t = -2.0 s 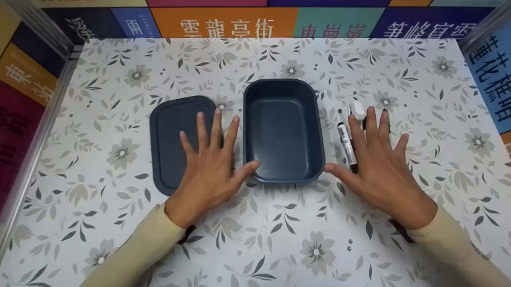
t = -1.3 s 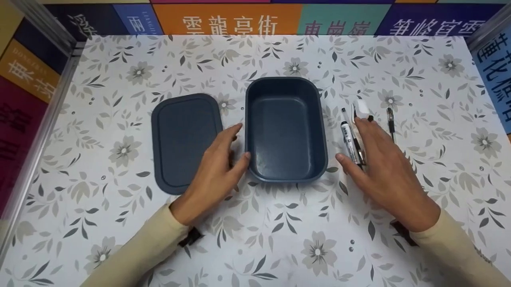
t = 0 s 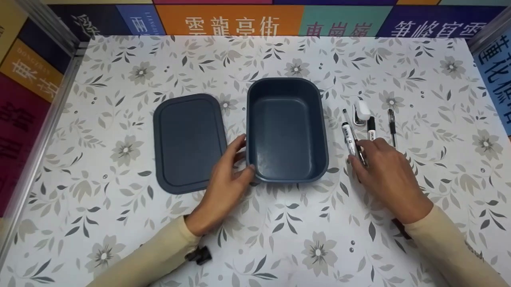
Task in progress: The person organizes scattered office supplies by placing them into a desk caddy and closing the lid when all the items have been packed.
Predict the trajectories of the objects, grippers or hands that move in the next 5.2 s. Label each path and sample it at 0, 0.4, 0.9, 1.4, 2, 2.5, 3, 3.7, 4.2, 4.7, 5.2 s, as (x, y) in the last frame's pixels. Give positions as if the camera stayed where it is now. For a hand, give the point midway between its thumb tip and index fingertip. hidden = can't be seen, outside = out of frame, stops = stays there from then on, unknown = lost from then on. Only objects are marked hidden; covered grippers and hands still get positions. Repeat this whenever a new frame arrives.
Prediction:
white marker with black cap and bold lettering: (350, 143) (350, 143) (351, 145) (351, 145) (352, 136) (341, 134) (323, 127) (304, 120) (287, 121) (279, 118) (275, 121)
right hand: (359, 147) (358, 148) (360, 150) (362, 151) (360, 136) (346, 130) (327, 122) (310, 115) (294, 117) (286, 116) (282, 119)

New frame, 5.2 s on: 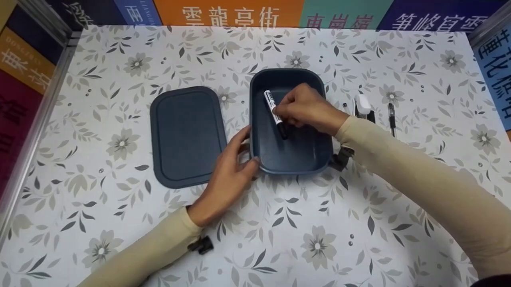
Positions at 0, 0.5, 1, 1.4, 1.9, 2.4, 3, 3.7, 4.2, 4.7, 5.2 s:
white marker with black cap and bold lettering: (275, 114) (270, 111) (268, 115) (263, 120) stops
right hand: (282, 112) (279, 109) (277, 110) (281, 107) (291, 113) (304, 111) (331, 111) (355, 122) (360, 130) stops

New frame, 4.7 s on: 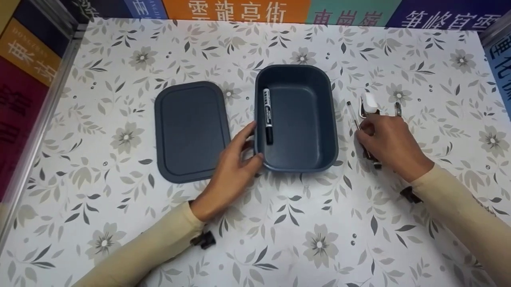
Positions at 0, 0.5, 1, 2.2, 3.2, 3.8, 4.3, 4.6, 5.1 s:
clear pen with black grip: (359, 129) (359, 129) (360, 126) (325, 106) (299, 108) (295, 110) (291, 112) stops
right hand: (367, 130) (365, 130) (367, 125) (331, 106) (305, 106) (303, 110) (299, 115) (298, 114) (297, 109)

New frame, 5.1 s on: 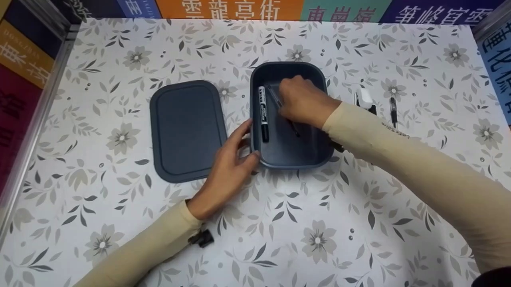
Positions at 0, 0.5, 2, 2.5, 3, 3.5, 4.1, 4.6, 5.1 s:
right hand: (293, 106) (290, 106) (323, 94) (346, 102) (360, 112) (368, 118) (376, 123) stops

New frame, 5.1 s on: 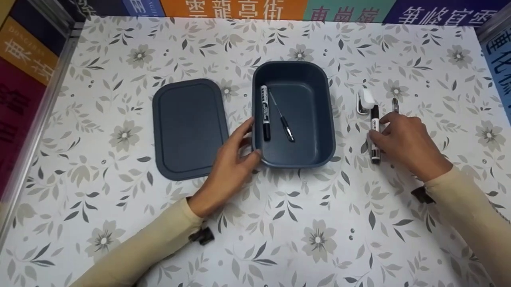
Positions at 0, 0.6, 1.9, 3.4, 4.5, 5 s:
thick white marker with black cap: (374, 134) (379, 133) (381, 122) (338, 107) (312, 107) (307, 103)
right hand: (380, 126) (381, 127) (384, 117) (341, 102) (322, 102) (314, 101)

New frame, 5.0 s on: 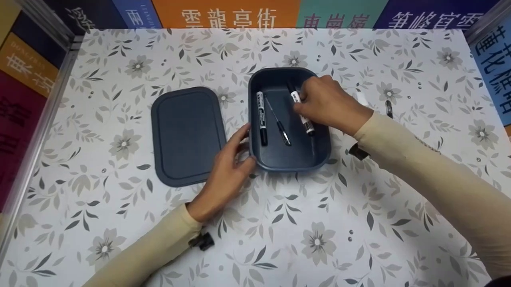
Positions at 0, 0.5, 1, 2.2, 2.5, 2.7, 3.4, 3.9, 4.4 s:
thick white marker with black cap: (301, 108) (298, 104) (292, 107) (281, 116) stops
right hand: (308, 106) (307, 101) (300, 101) (297, 104) (304, 106) (308, 104) (320, 100) (340, 97) (353, 94)

